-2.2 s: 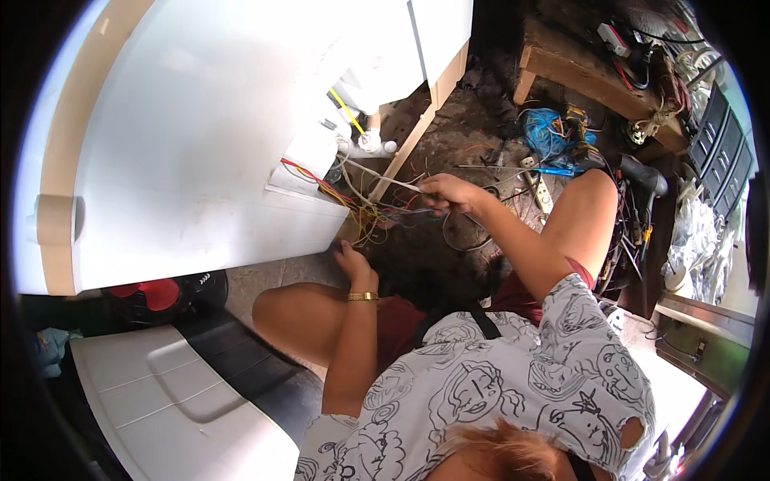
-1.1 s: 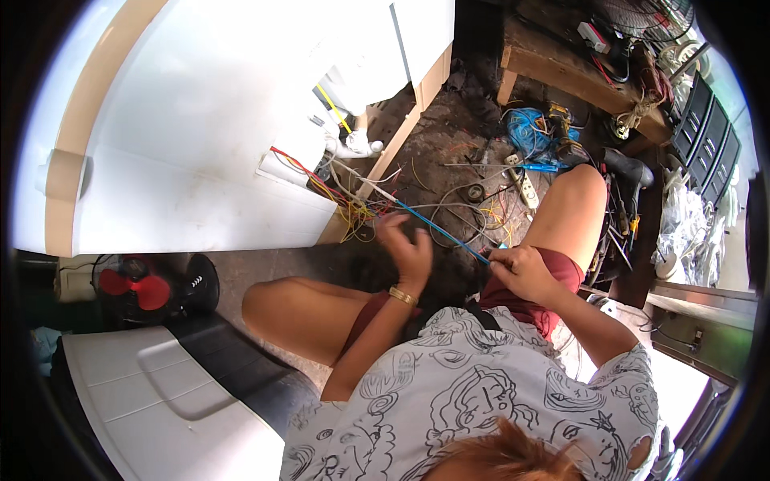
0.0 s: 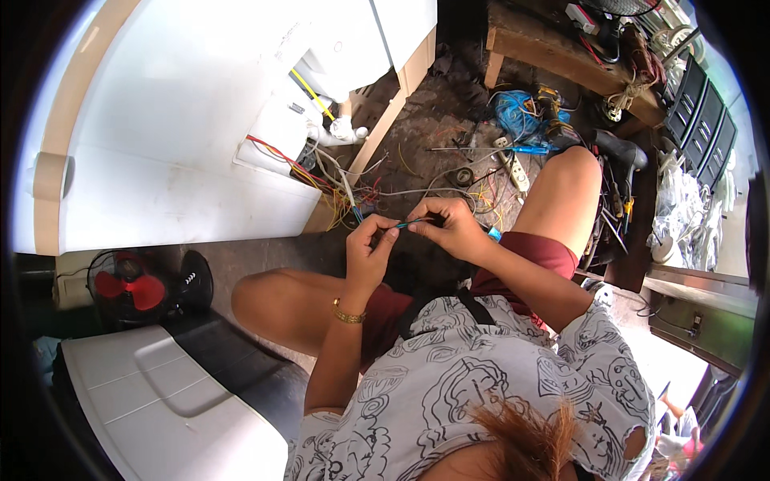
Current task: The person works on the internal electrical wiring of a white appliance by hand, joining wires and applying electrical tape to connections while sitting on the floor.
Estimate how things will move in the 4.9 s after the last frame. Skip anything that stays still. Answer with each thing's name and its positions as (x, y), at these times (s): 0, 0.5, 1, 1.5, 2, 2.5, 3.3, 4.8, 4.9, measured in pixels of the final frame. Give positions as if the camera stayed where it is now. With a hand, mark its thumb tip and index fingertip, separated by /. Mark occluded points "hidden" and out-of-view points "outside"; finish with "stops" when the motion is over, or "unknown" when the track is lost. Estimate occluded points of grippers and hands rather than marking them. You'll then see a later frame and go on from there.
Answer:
white cable with blue leads: (350, 195) (348, 200) (344, 210) (351, 203) (355, 171) stops
multicolored appliance wire bundle: (350, 200) (350, 200) (350, 200) (357, 200) (373, 200) (375, 204) (376, 195) (348, 190) (350, 190)
left hand: (394, 228)/(393, 228) (389, 270)/(380, 270) (387, 269)/(381, 264) (362, 254)/(359, 257) (371, 210)/(369, 186) (390, 206)/(389, 196) (389, 197)/(389, 193) (348, 177)/(351, 175) (348, 176)/(350, 175)
right hand: (411, 227)/(414, 221) (403, 264)/(406, 264) (394, 262)/(399, 256) (372, 214)/(371, 200) (393, 197)/(379, 192) (400, 192)/(393, 191) (399, 185)/(399, 190) (645, 202)/(646, 202) (641, 206)/(642, 206)

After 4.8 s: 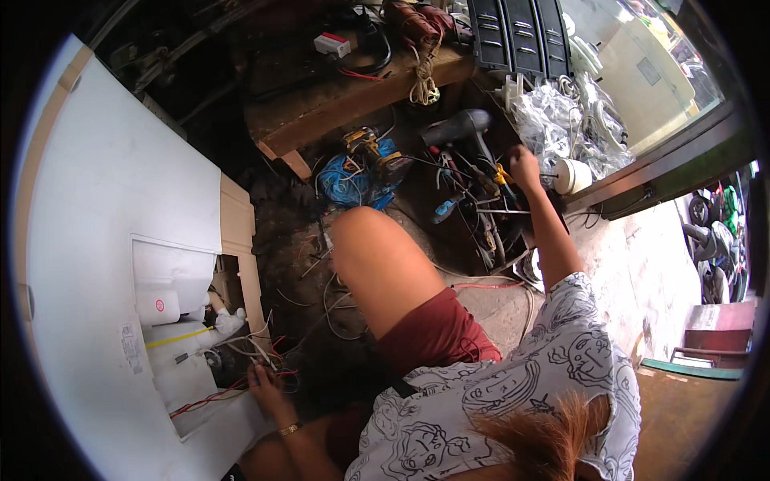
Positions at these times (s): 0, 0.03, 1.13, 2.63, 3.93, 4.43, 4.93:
yellow wire stripper: (502, 176) (503, 175) (304, 267) (303, 358) hidden (340, 354) (340, 354)
left hand: (257, 365)/(258, 360) (256, 365)/(257, 361) (267, 359)/(270, 354) (275, 363)/(277, 363) (285, 355)/(285, 354) stops
right hand: (512, 153)/(512, 151) (510, 159)/(511, 158) (333, 301)/(299, 278) (326, 358)/(306, 353) (284, 351)/(282, 347) (319, 361)/(323, 358) (292, 363)/(286, 357)

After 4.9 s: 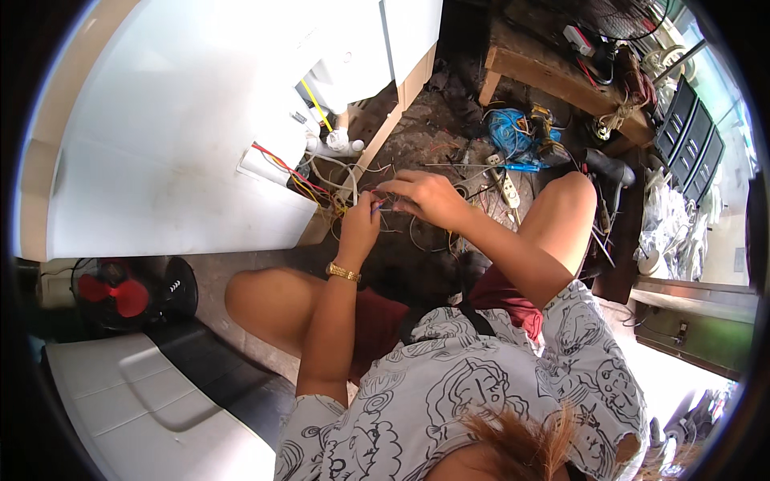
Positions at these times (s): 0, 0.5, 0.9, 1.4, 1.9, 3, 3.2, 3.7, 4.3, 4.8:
left hand: (377, 204)/(374, 202) (385, 207)/(383, 210) (385, 204)/(386, 209) (385, 206)/(384, 210) (388, 210)/(384, 209) (389, 211)/(388, 209) (391, 210)/(389, 208) (391, 208)/(389, 206) stops
right hand: (397, 208)/(397, 198) (393, 192)/(392, 192) (392, 199)/(390, 200) (391, 201)/(394, 204) (401, 207)/(405, 199) (400, 211)/(403, 209) (402, 210)/(402, 212) (403, 206)/(402, 213) (405, 201)/(409, 198) (406, 195)/(409, 196)

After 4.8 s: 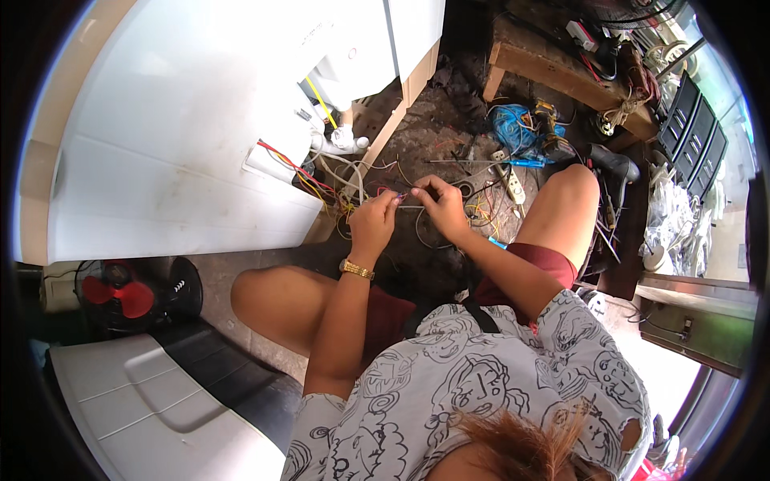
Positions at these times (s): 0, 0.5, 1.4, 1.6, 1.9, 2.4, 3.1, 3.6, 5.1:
multicolored appliance wire bundle: (392, 200) (392, 200) (387, 198) (382, 197) (382, 199) (381, 202) (381, 198) (376, 197) (356, 190)
black electrical tape roll: (464, 189) (464, 189) (464, 189) (464, 189) (464, 189) (464, 189) (464, 189) (464, 189) (381, 172)
left hand: (395, 200)/(394, 199) (396, 200)/(394, 199) (391, 194)/(392, 196) (384, 194)/(386, 196) (387, 193)/(393, 194) (384, 194)/(389, 202) (384, 191)/(388, 199) (379, 192)/(375, 195) (371, 177)/(371, 168)
right hand: (412, 191)/(415, 192) (405, 198)/(409, 193) (400, 188)/(401, 192) (391, 190)/(393, 193) (386, 192)/(383, 188) (392, 193)/(389, 187) (388, 191)/(389, 193) (380, 190)/(383, 189) (394, 176)/(389, 168)

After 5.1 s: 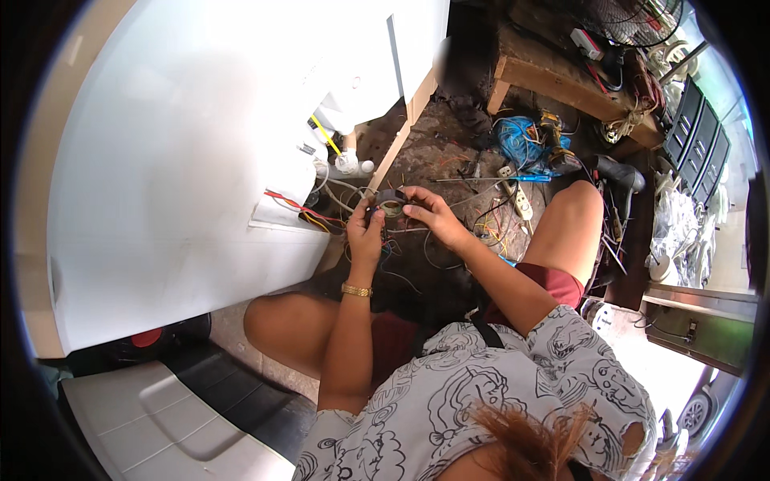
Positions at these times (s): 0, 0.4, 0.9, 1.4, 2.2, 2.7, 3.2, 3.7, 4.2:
multicolored appliance wire bundle: (365, 221) (372, 224) (383, 223) stops
black electrical tape roll: (391, 204) (403, 213) (402, 209) (403, 211) (409, 217) (416, 216) (410, 220) stops
left hand: (380, 207)/(379, 197) (382, 210)/(387, 202) (402, 221)/(397, 216) (399, 220)/(396, 216) (395, 218)/(392, 215) (393, 218)/(391, 213) (389, 217)/(385, 211) (383, 214)/(384, 216) (389, 217)/(386, 211)
right hand: (404, 207)/(398, 199) (408, 206)/(398, 191) (411, 209)/(406, 200) (408, 219)/(408, 206) (410, 230)/(409, 208) (409, 211)/(408, 208) (396, 218)/(397, 214) stops

